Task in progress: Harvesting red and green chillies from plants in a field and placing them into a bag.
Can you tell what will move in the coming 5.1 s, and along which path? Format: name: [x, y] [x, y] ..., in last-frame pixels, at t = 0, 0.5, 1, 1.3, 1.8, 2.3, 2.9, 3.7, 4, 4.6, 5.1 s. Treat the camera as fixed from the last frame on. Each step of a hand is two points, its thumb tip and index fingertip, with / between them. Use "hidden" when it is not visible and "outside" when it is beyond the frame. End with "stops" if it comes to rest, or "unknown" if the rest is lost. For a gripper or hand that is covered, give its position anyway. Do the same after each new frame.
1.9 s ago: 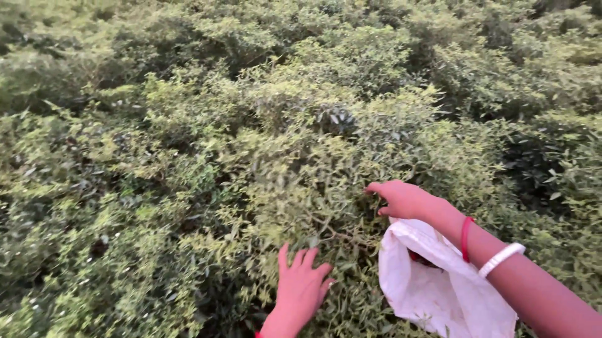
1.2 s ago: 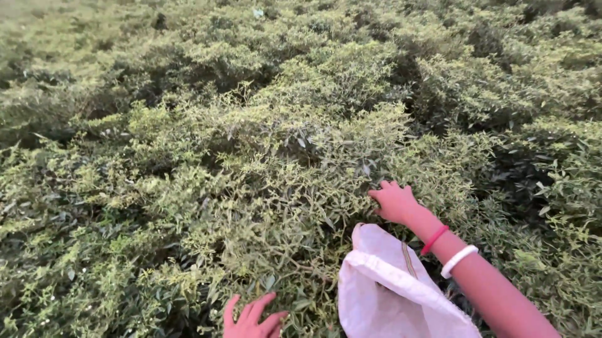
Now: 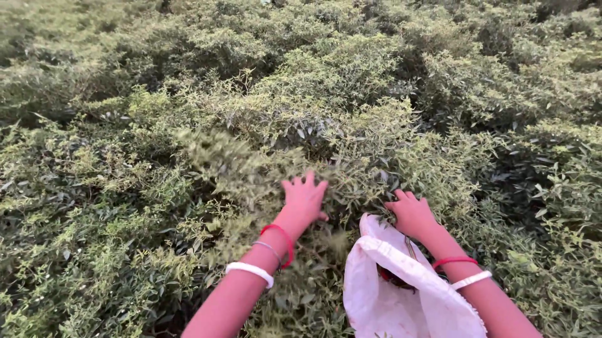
left hand: [325, 220]/[322, 184] [300, 217]/[303, 198] [300, 222]/[301, 198] [302, 221]/[302, 195] [370, 156]/[368, 139] [331, 205]/[333, 179] [312, 210]/[308, 185] [306, 209]/[313, 184] [303, 208]/[312, 185] stops
right hand: [400, 222]/[386, 207] [382, 216]/[377, 190] [371, 190]/[367, 162] [383, 210]/[376, 182] [386, 216]/[380, 191] [390, 215]/[381, 191] [368, 195]/[368, 160] [362, 162]/[364, 149] [359, 202]/[360, 175] [370, 172]/[374, 161] [380, 210]/[379, 186]

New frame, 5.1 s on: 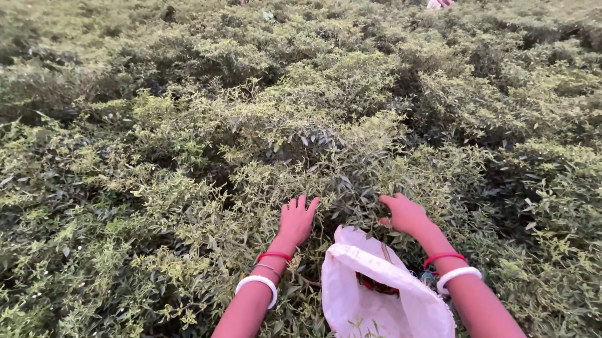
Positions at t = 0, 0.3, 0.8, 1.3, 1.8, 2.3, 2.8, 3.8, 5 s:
right hand: [382, 223]/[381, 200] [377, 194]/[373, 183] [354, 218]/[357, 188] [377, 183]/[379, 175] [377, 224]/[378, 205] [359, 177]/[360, 169] [356, 220]/[347, 192] [361, 224]/[357, 199] [366, 191]/[363, 190]

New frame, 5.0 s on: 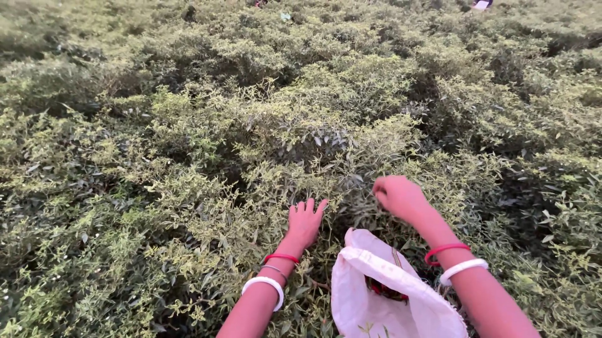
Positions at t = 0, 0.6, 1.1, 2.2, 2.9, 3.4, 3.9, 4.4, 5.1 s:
left hand: [311, 221]/[324, 198] [312, 218]/[324, 198] [311, 219]/[323, 197] [311, 220]/[323, 198] [313, 218]/[322, 199] [312, 220]/[322, 199] [314, 219]/[322, 200] [346, 195]/[352, 188] [363, 202]/[362, 199]
right hand: [380, 195]/[377, 194] [380, 230]/[379, 203] [382, 175]/[382, 167] [374, 213]/[371, 188] [394, 192]/[388, 189] [394, 223]/[389, 197] [395, 163]/[393, 162] [381, 214]/[383, 198] [392, 214]/[391, 200]

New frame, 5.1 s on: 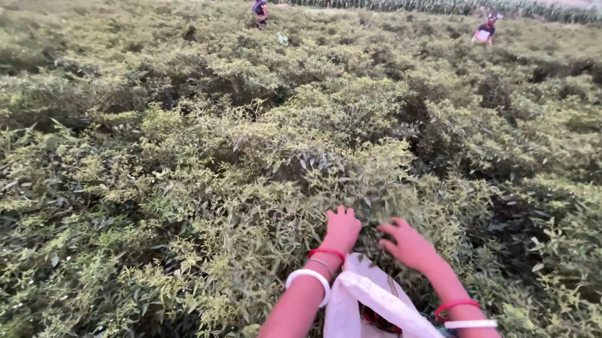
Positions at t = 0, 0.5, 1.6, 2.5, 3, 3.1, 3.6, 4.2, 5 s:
white woven sack of chillies: [376, 306] [376, 306] outside outside [409, 337] [408, 322] [395, 273] [405, 252] [316, 107]
left hand: [352, 229]/[352, 227] [329, 275]/[333, 233] outside [296, 256]/[312, 248] [335, 201]/[341, 194] [345, 197]/[354, 188] [335, 218]/[342, 210] [332, 196]/[341, 189] [302, 104]/[301, 97]
right hand: [382, 245]/[380, 230] [356, 272]/[349, 244] [381, 307]/[358, 272] [394, 336]/[383, 286] [397, 318]/[382, 273] [391, 310]/[381, 269] [411, 297]/[405, 279] [430, 246]/[435, 232] [318, 90]/[329, 70]

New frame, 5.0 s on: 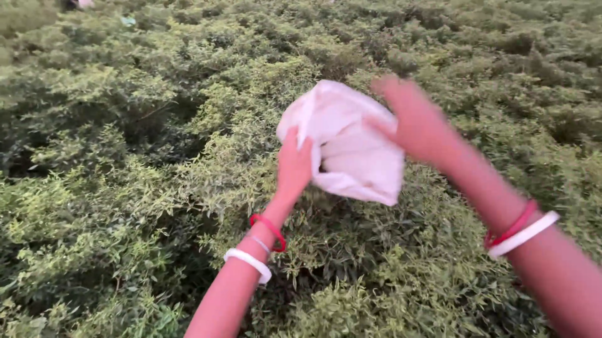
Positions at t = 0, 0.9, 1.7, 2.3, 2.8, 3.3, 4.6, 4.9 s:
white woven sack of chillies: [344, 143] [265, 197] hidden hidden [297, 165] [330, 121] [321, 186] [322, 180]
left hand: [307, 139]/[296, 127] [238, 218]/[230, 212] unknown
right hand: [368, 124]/[375, 87] [341, 189]/[335, 175] [363, 252]/[355, 226] [331, 169]/[328, 161] [327, 216]/[325, 206] [338, 209]/[337, 200] [346, 197]/[351, 195] [345, 193]/[350, 191]

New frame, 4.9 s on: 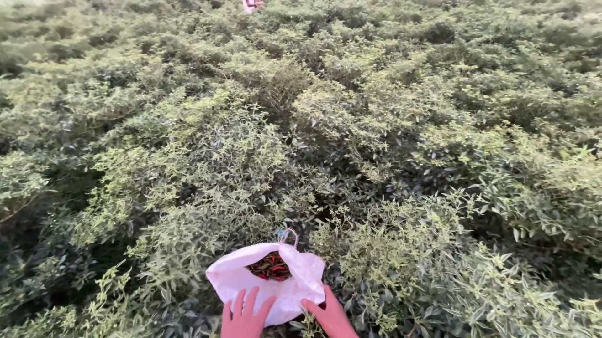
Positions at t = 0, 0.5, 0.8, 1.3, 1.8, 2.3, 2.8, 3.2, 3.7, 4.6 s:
white woven sack of chillies: [267, 281] [250, 284] [251, 288] [250, 290] [249, 288] [251, 296] [248, 295] [258, 290] [272, 282] [272, 277]
left hand: [258, 314]/[270, 294] [253, 314]/[254, 309] [252, 313]/[253, 307] [250, 318]/[253, 312] [243, 327]/[246, 320] outside/[247, 328] outside/[244, 329] [248, 337]/[252, 324] [266, 328]/[266, 323] [159, 315]/[166, 298]
right hand: [304, 302]/[311, 287] [331, 287]/[344, 256] [336, 300]/[344, 271] [317, 261]/[316, 229] [319, 259]/[318, 259] [319, 264]/[311, 241] [285, 315]/[272, 293] outside [287, 282]/[278, 257] [301, 293]/[294, 280]

